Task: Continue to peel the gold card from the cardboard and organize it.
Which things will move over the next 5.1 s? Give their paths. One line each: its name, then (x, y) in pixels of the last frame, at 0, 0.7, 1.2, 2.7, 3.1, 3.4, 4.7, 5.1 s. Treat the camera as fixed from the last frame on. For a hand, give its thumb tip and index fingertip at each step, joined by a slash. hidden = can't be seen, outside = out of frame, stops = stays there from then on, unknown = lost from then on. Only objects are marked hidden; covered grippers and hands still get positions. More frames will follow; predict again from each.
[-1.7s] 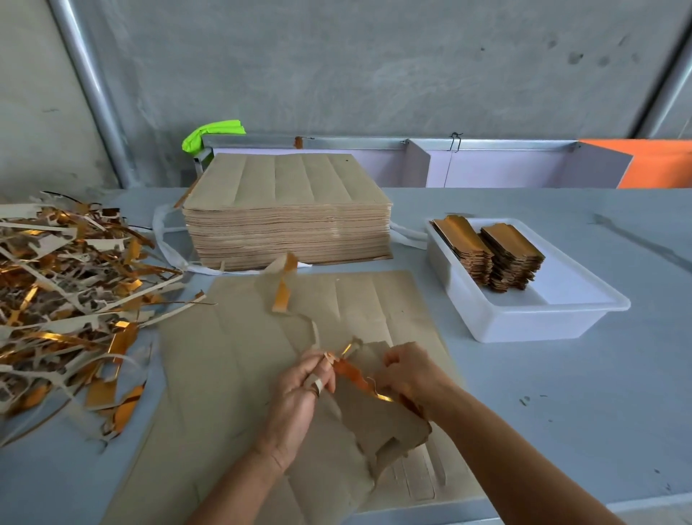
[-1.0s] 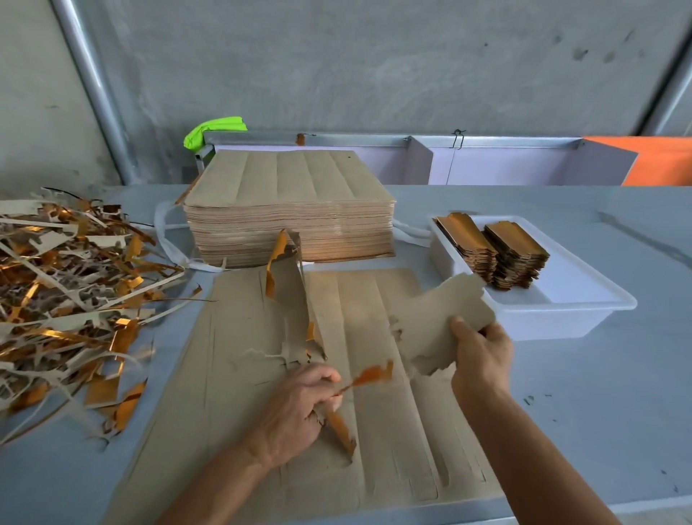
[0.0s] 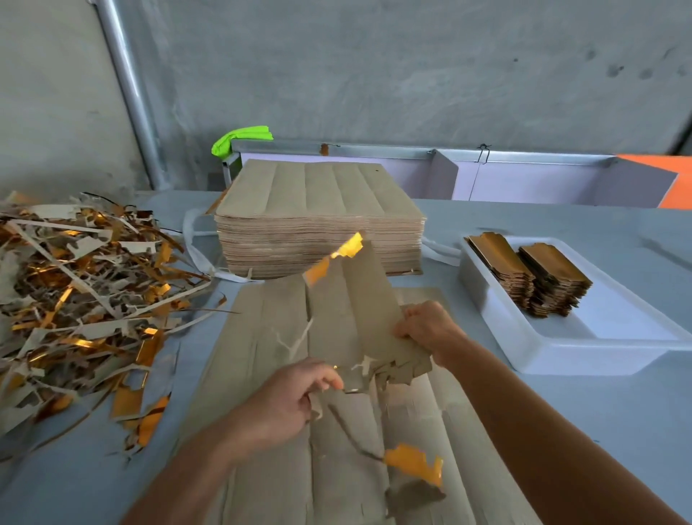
bunch of gold die-cut cards: (396, 341) (398, 342) (406, 359) (398, 321) (444, 318) (406, 301) (391, 334) (410, 312)
torn die-cut cardboard sheet with gold backing: (319, 373) (325, 380) (314, 384) (335, 361) (318, 360) (323, 374) (324, 375) (315, 386)
left hand: (294, 392)/(340, 382) (384, 388)/(376, 387) (354, 367)/(344, 340) (370, 356)/(371, 345) (319, 340)/(329, 336) (392, 303)/(363, 214) (365, 309)/(362, 255) (286, 234)/(290, 256)
right hand: (399, 333)/(392, 327) (409, 335)/(404, 340) (415, 351)/(413, 334) (393, 275)/(403, 302) (455, 292)/(448, 287) (421, 301)/(406, 292) (374, 294)/(362, 297) (416, 292)/(416, 295)

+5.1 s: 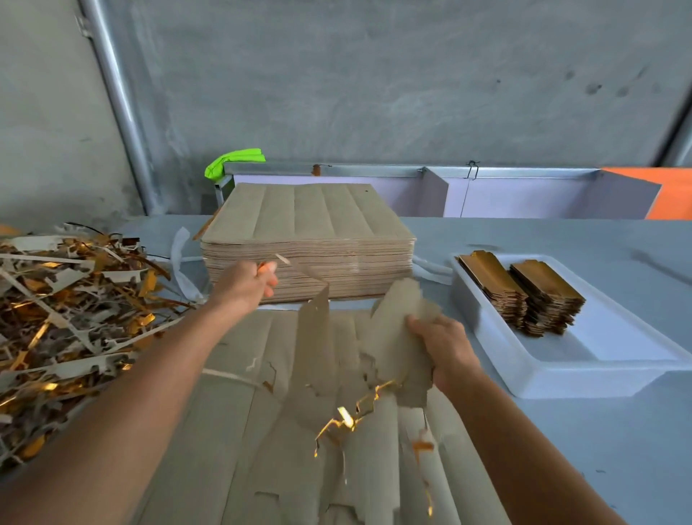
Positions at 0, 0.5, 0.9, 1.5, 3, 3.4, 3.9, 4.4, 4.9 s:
bunch of gold die-cut cards: (400, 339) (392, 330) (448, 326) (369, 413) (389, 360) (382, 407) (365, 438) (438, 371) (426, 389)
torn die-cut cardboard sheet with gold backing: (303, 422) (318, 453) (303, 448) (310, 454) (311, 467) (309, 462) (308, 465) (318, 439) (333, 486)
left hand: (271, 260)/(276, 283) (368, 436)/(355, 351) (313, 347)/(327, 351) (330, 329)/(355, 323) (346, 349)/(362, 357) (309, 319)/(329, 328) (302, 320)/(322, 329) (251, 333)/(264, 336) (411, 504)/(402, 397)
right hand: (405, 317)/(406, 321) (401, 306)/(396, 306) (468, 315)/(476, 273) (337, 353)/(344, 370) (378, 348)/(394, 323) (375, 373)/(352, 370) (336, 393)/(340, 412) (467, 361)/(459, 367) (445, 387)/(460, 356)

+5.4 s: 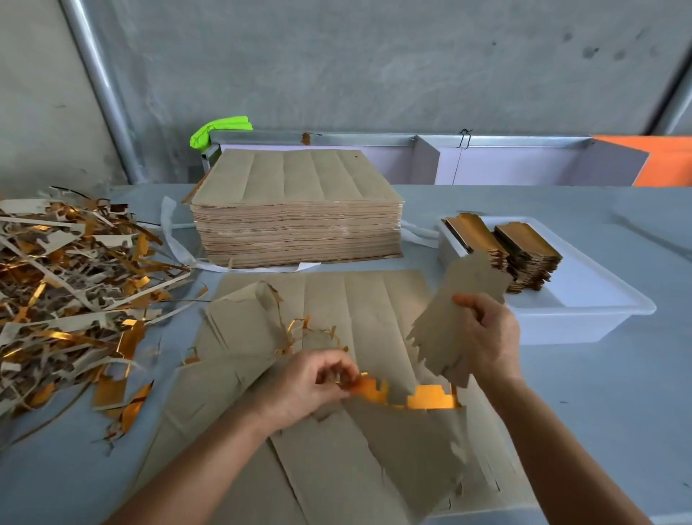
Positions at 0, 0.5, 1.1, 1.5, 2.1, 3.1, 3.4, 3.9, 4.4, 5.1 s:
bunch of gold die-cut cards: (456, 316) (414, 385) (447, 345) (448, 337) (410, 324) (423, 368) (428, 388) (413, 405) (401, 420) (367, 407)
torn die-cut cardboard sheet with gold backing: (330, 417) (315, 405) (309, 393) (298, 402) (294, 409) (294, 419) (300, 410) (305, 400) (313, 383) (326, 356)
left hand: (350, 395)/(360, 382) (331, 336)/(346, 334) (332, 379)/(303, 376) (295, 329)/(324, 310) (312, 315)/(338, 307) (297, 462)/(305, 384) (339, 428)/(316, 397) (316, 345)/(342, 358) (362, 469)/(363, 468) (348, 515)/(310, 502)
right hand: (469, 303)/(452, 295) (366, 352)/(389, 385) (462, 336)/(459, 339) (478, 316)/(472, 319) (410, 305)/(447, 283) (413, 350)/(442, 323) (415, 362)/(442, 334) (402, 373)/(378, 354) (350, 386)/(357, 395) (352, 381)/(364, 373)

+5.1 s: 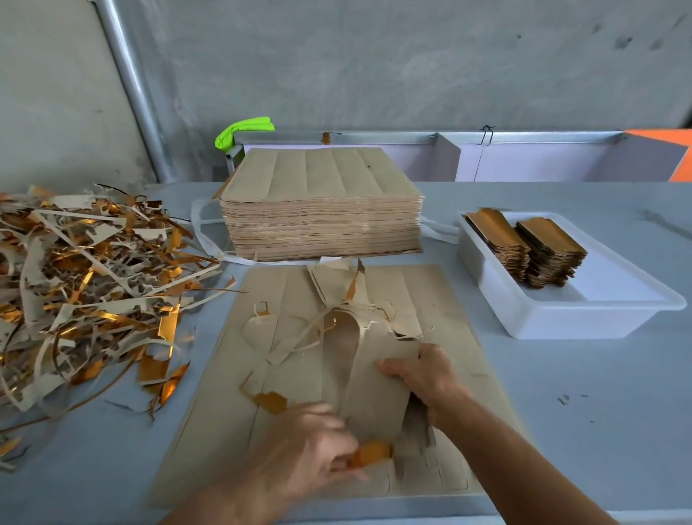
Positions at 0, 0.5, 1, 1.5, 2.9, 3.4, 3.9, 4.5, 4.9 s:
bunch of gold die-cut cards: (387, 392) (439, 404) (406, 428) (447, 386) (391, 391) (447, 348) (439, 338) (409, 364) (442, 317)
torn die-cut cardboard sheet with gold backing: (348, 341) (363, 321) (358, 337) (283, 307) (326, 326) (268, 313) (308, 324) (316, 324) (347, 293)
left hand: (369, 486)/(333, 473) (261, 357)/(255, 370) (367, 340)/(365, 346) (287, 333)/(287, 332) (336, 322)/(343, 321) (259, 326)/(266, 325) (292, 331)/(299, 320) (315, 313)/(322, 314) (329, 335)/(342, 338)
right hand: (373, 366)/(384, 359) (423, 373)/(417, 366) (379, 396)/(374, 378) (449, 361)/(450, 347) (380, 379)/(374, 354) (461, 341)/(458, 321) (456, 332)/(439, 308) (428, 367)/(399, 339) (452, 310)/(435, 289)

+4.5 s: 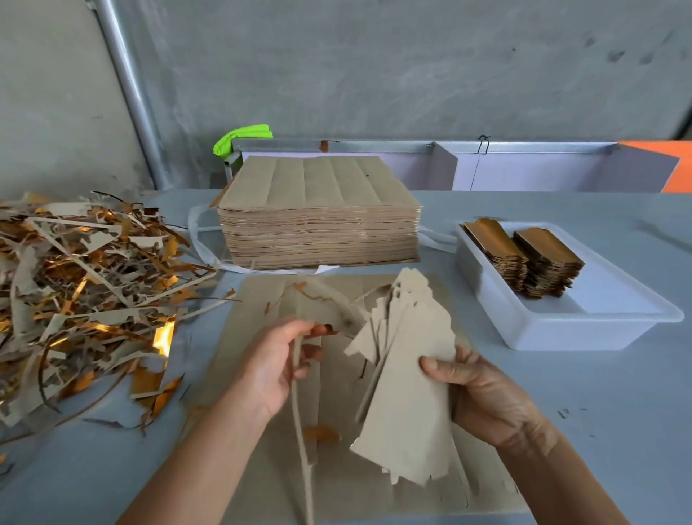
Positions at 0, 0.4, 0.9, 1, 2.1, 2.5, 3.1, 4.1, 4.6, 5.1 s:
bunch of gold die-cut cards: (409, 379) (442, 330) (398, 363) (397, 369) (444, 306) (491, 305) (432, 325) (485, 300) (410, 335) (400, 355)
torn die-cut cardboard sheet with gold backing: (314, 336) (346, 304) (325, 349) (322, 353) (290, 363) (306, 355) (325, 378) (296, 345) (279, 364) (279, 364)
left hand: (312, 324)/(320, 326) (327, 348)/(340, 351) (329, 295)/(344, 308) (331, 306)/(339, 315) (259, 308)/(262, 334) (233, 313)/(233, 331) (379, 338)/(387, 351) (310, 339)/(309, 332) (366, 277)/(336, 270) (415, 386)/(399, 353)
right hand: (428, 383)/(398, 352) (452, 324)/(435, 301) (393, 359)/(391, 348) (386, 369)/(394, 366) (457, 305)/(453, 284) (498, 294)/(484, 287) (443, 311)/(435, 301) (480, 290)/(460, 274) (410, 326)/(409, 296) (424, 349)/(417, 345)

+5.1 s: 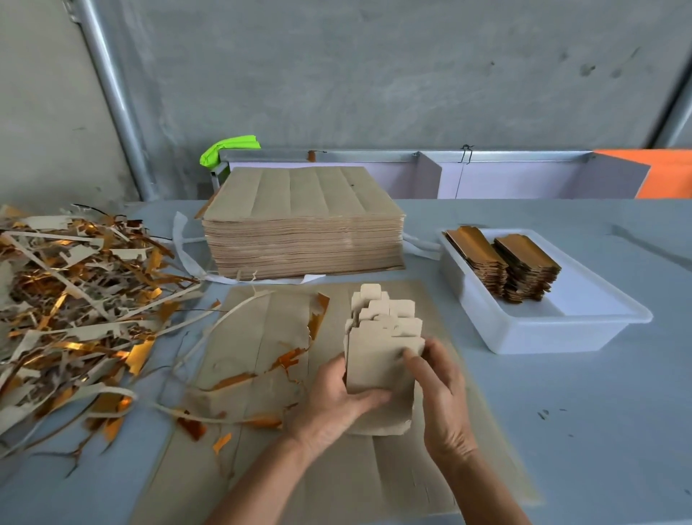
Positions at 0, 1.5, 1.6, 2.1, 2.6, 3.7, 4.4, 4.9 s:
bunch of gold die-cut cards: (383, 363) (378, 365) (381, 356) (392, 366) (386, 373) (390, 383) (382, 373) (388, 358)
left hand: (397, 393)/(383, 360) (362, 379)/(350, 330) (362, 379)/(365, 352) (357, 368)/(367, 371) (359, 352)/(348, 331) (362, 346)/(364, 365) (354, 371)/(355, 357) (368, 361)/(366, 348)
right hand: (405, 356)/(399, 353) (386, 392)/(375, 363) (384, 382)/(378, 353) (406, 332)/(399, 347) (407, 373)/(399, 352) (436, 351)/(420, 377) (436, 337)/(414, 350) (421, 342)/(410, 337)

